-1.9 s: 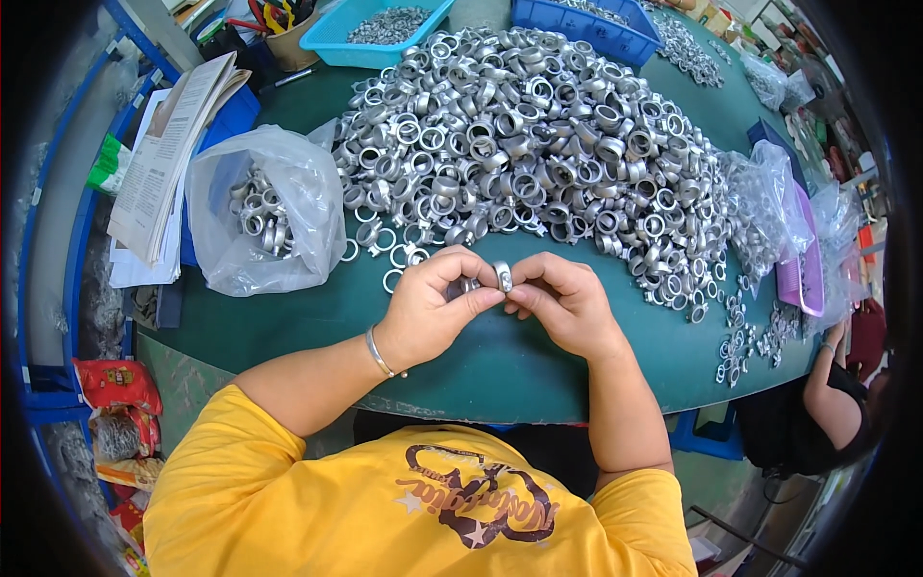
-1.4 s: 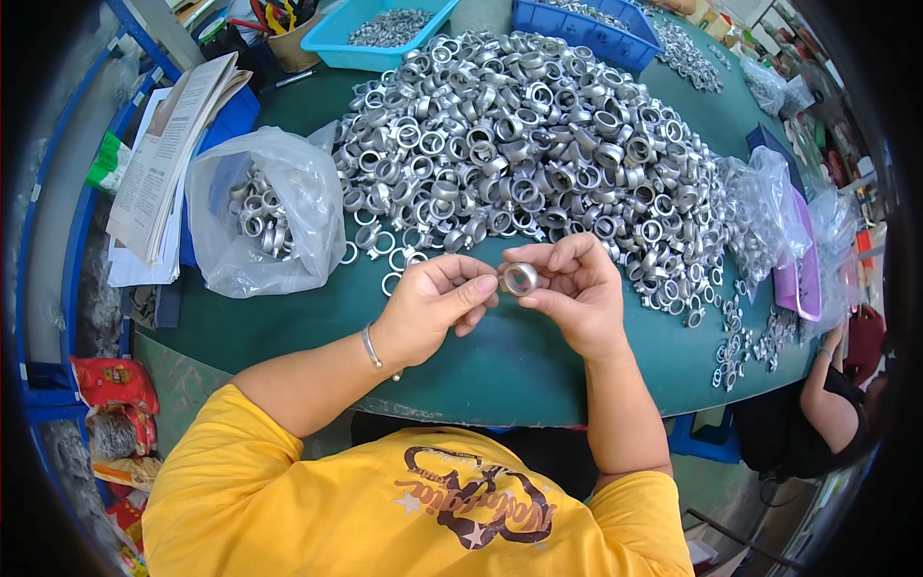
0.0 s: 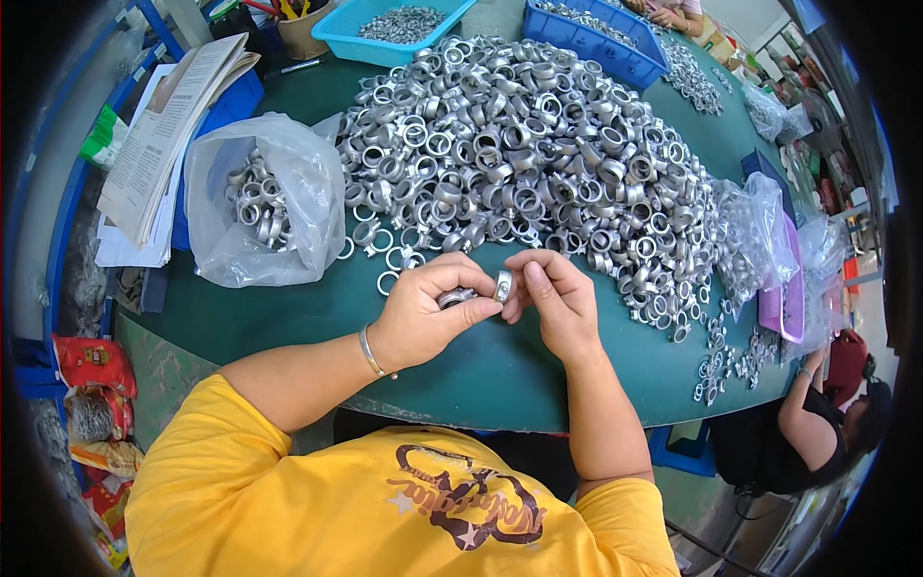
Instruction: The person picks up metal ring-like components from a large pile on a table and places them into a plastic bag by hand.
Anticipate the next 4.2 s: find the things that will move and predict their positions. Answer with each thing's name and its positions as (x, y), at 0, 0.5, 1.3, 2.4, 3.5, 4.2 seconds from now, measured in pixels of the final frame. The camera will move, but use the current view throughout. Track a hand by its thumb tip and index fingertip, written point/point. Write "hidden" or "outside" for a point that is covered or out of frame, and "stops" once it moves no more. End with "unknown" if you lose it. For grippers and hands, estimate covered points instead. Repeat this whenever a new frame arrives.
silver metal ring: (503, 286) (505, 297) (506, 307) (503, 284) (767, 219) hidden
small bunch of metal rings: (456, 297) (458, 304) (460, 315) (447, 288) (432, 274) (438, 270)
left hand: (491, 309)/(491, 295) (496, 317)/(496, 308) (498, 328)/(495, 317) (487, 294)/(488, 278) (468, 271)/(472, 270) (476, 266)/(479, 268)
right hand: (530, 267)/(510, 262) (517, 279)/(496, 286) (515, 291)/(497, 287) (512, 288)/(508, 270) (762, 226)/(771, 223) (538, 233)/(540, 224)

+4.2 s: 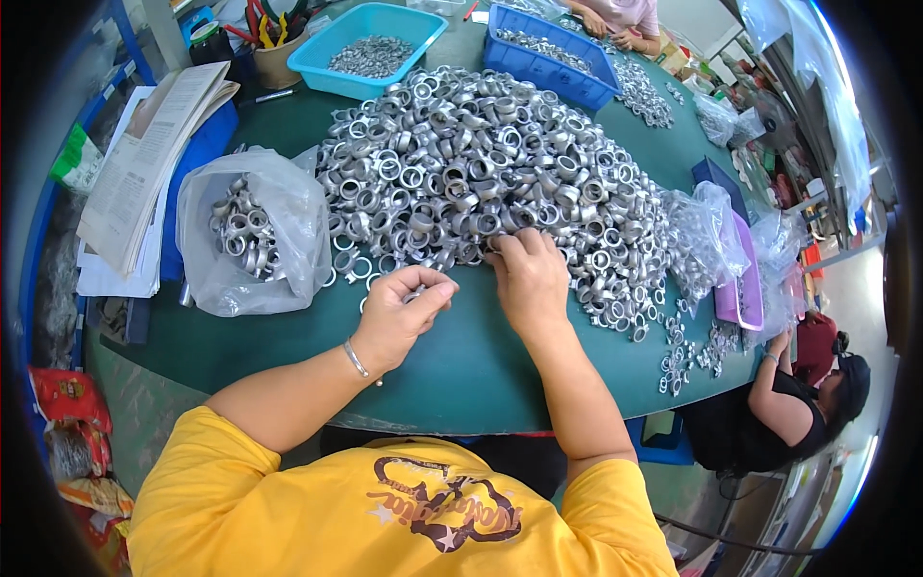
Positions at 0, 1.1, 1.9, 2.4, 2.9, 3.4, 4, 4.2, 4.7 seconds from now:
small bunch of metal rings: (414, 293) (431, 316) (432, 305) (430, 306) (436, 315) (438, 326) hidden hidden hidden
silver metal ring: hidden hidden hidden (486, 301) (483, 306) (459, 318) hidden hidden hidden
silver metal ring: hidden hidden hidden hidden hidden hidden (470, 244) (463, 262) (459, 272)
left hand: (448, 287)/(451, 289) (463, 319)/(461, 309) (456, 291)/(455, 294) (472, 312)/(473, 305) (469, 317)/(468, 309) (453, 294)/(466, 297) (245, 210)/(239, 196) (433, 260)/(429, 250) (457, 298)/(454, 288)
right hand: (501, 253)/(503, 245) (486, 286)/(471, 277) (495, 247)/(500, 239) (481, 314)/(486, 306) (496, 310)/(502, 296) (491, 300)/(488, 295) (469, 255)/(478, 251) (470, 279)/(485, 263) (468, 289)/(463, 260)

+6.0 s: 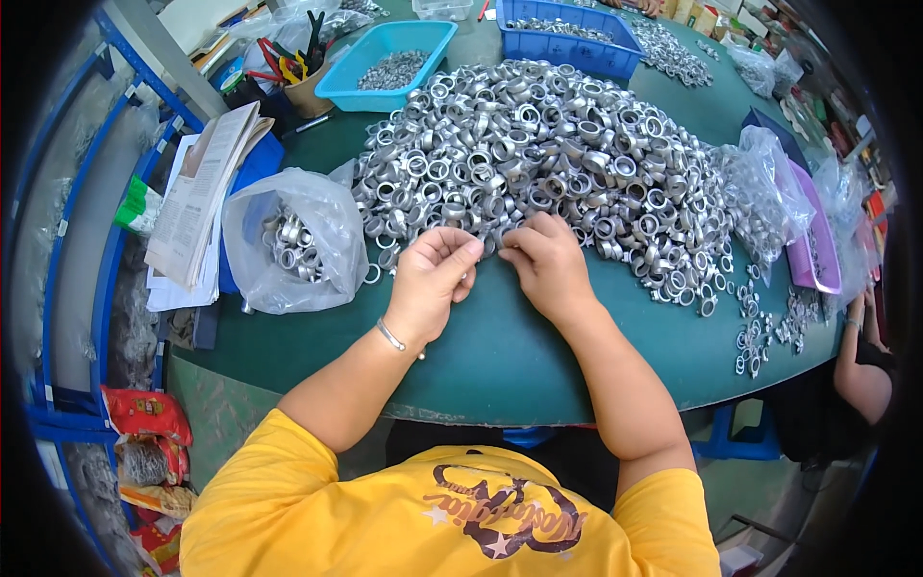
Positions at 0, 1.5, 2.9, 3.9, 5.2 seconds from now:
silver metal ring: hidden (471, 295) (454, 273) hidden hidden
left hand: (475, 242)/(473, 244) (480, 249)/(498, 265) (492, 268)/(487, 259) (295, 208)/(288, 204) (474, 254)/(490, 257)
right hand: (510, 254)/(516, 248) (519, 268)/(520, 247) (513, 268)/(522, 230) (502, 270)/(502, 264) (513, 278)/(506, 259)

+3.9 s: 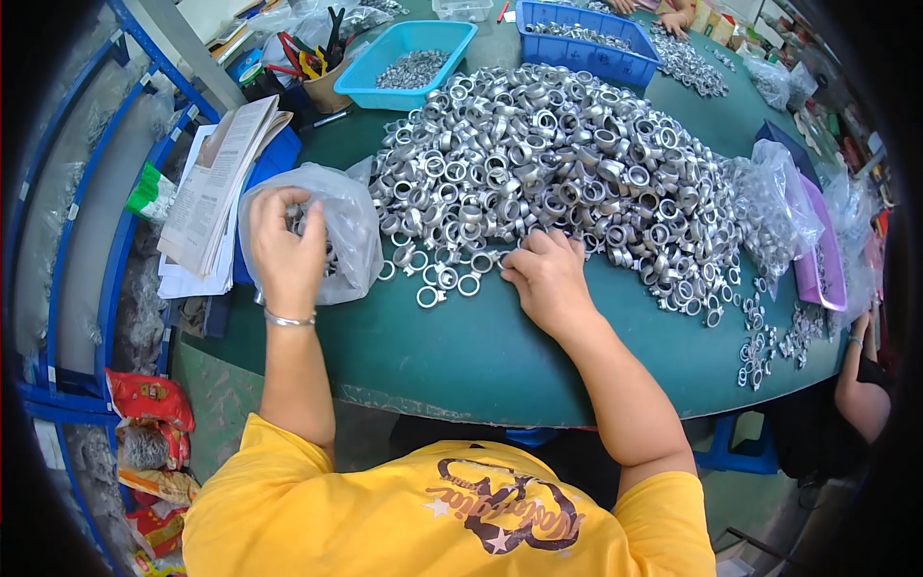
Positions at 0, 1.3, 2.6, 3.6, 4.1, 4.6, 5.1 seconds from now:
silver metal ring: hidden (512, 265) (496, 279) (493, 293) (494, 294) (497, 297) (491, 286)
left hand: (313, 203)/(307, 198) (488, 255)/(504, 258) (497, 288)/(486, 219) (487, 286)/(507, 275) (487, 295)/(506, 283) (487, 286)/(509, 280) (492, 279)/(501, 271)
right hand: (514, 272)/(514, 266) (526, 281)/(520, 262) (513, 285)/(515, 272) (500, 305)/(507, 297) (499, 307)/(505, 299) (517, 289)/(529, 274) (525, 278)/(519, 267)

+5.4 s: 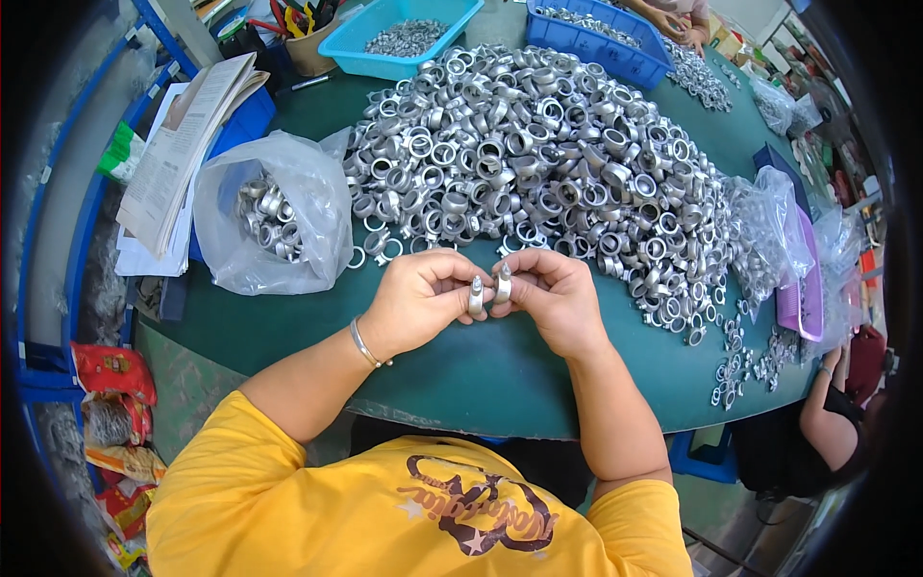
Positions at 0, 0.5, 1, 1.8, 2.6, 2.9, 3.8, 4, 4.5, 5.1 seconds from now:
silver metal ring: (476, 296) (472, 296) (472, 291) (467, 287) (482, 292) (499, 284) (550, 318) (533, 330) (513, 353) (469, 343)
left hand: (477, 290)/(488, 281) (481, 288)/(485, 274) (469, 283)/(479, 265) (472, 286)/(494, 282) (483, 275)/(489, 286) (490, 282)/(505, 278) (475, 336)/(484, 341) (470, 364)/(479, 376) (465, 352)/(482, 380) (472, 361)/(468, 383)
right hand: (502, 280)/(497, 268) (502, 289)/(498, 278) (503, 275)/(497, 263) (478, 301)/(480, 281) (686, 222)/(688, 211) (788, 205)/(790, 194) (551, 316)/(546, 303) (539, 326)/(537, 313) (516, 351)/(522, 338) (476, 290)/(487, 286)

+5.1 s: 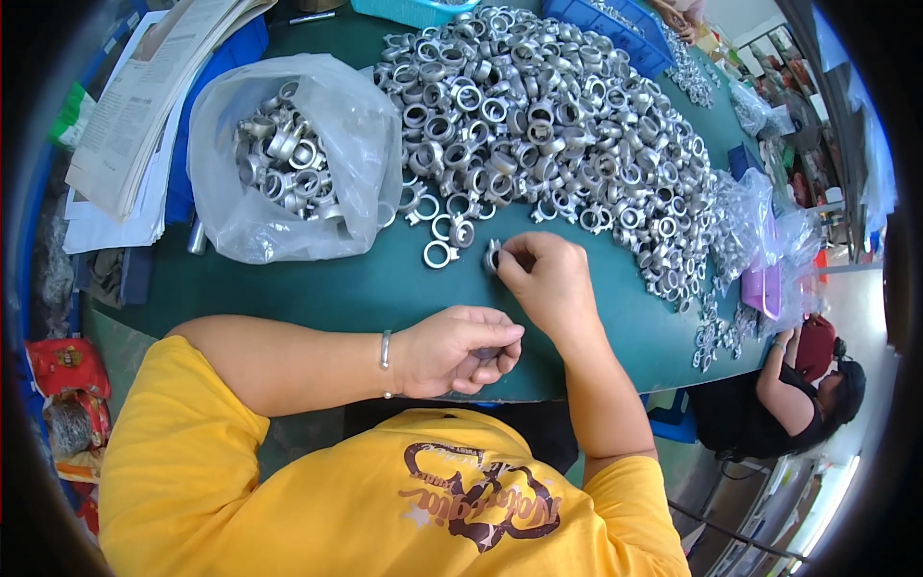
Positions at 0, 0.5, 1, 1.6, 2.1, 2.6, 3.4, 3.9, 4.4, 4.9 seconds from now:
silver metal ring: (516, 313) (478, 306) (479, 314) (475, 304) (472, 304) (470, 303) (478, 302) (497, 350) (489, 329) (496, 313)
silver metal ring: (493, 257) (529, 303) (530, 314) (530, 311) (529, 315) (524, 317) hidden hidden hidden hidden
silver metal ring: (437, 255) (437, 255) (437, 255) (437, 255) (437, 255) (437, 255) (437, 255) (437, 255) (437, 255) (530, 313)
silver metal ring: (461, 234) (461, 234) (461, 234) (461, 234) (461, 234) (461, 234) (461, 234) (512, 236) (560, 250) (560, 250)
silver metal ring: (444, 228) (444, 228) (444, 228) (444, 228) (444, 228) (444, 228) (444, 228) (488, 243) (547, 266) (547, 266)
silver metal ring: hidden hidden hidden hidden hidden hidden hidden hidden (557, 284) (594, 299)
left hand: (516, 330)/(514, 354) (520, 321)/(520, 315) (517, 327)/(518, 322) (512, 310)/(519, 307) (508, 313)/(518, 307) (508, 316)/(514, 308) (507, 311)/(508, 309) (522, 373)/(522, 372) (515, 349)/(514, 348) (525, 329)/(525, 316)
right hand: (505, 256)/(512, 252) (538, 303)/(535, 296) (560, 303)/(532, 290) (537, 323)/(539, 310) (527, 327)/(543, 318) unknown

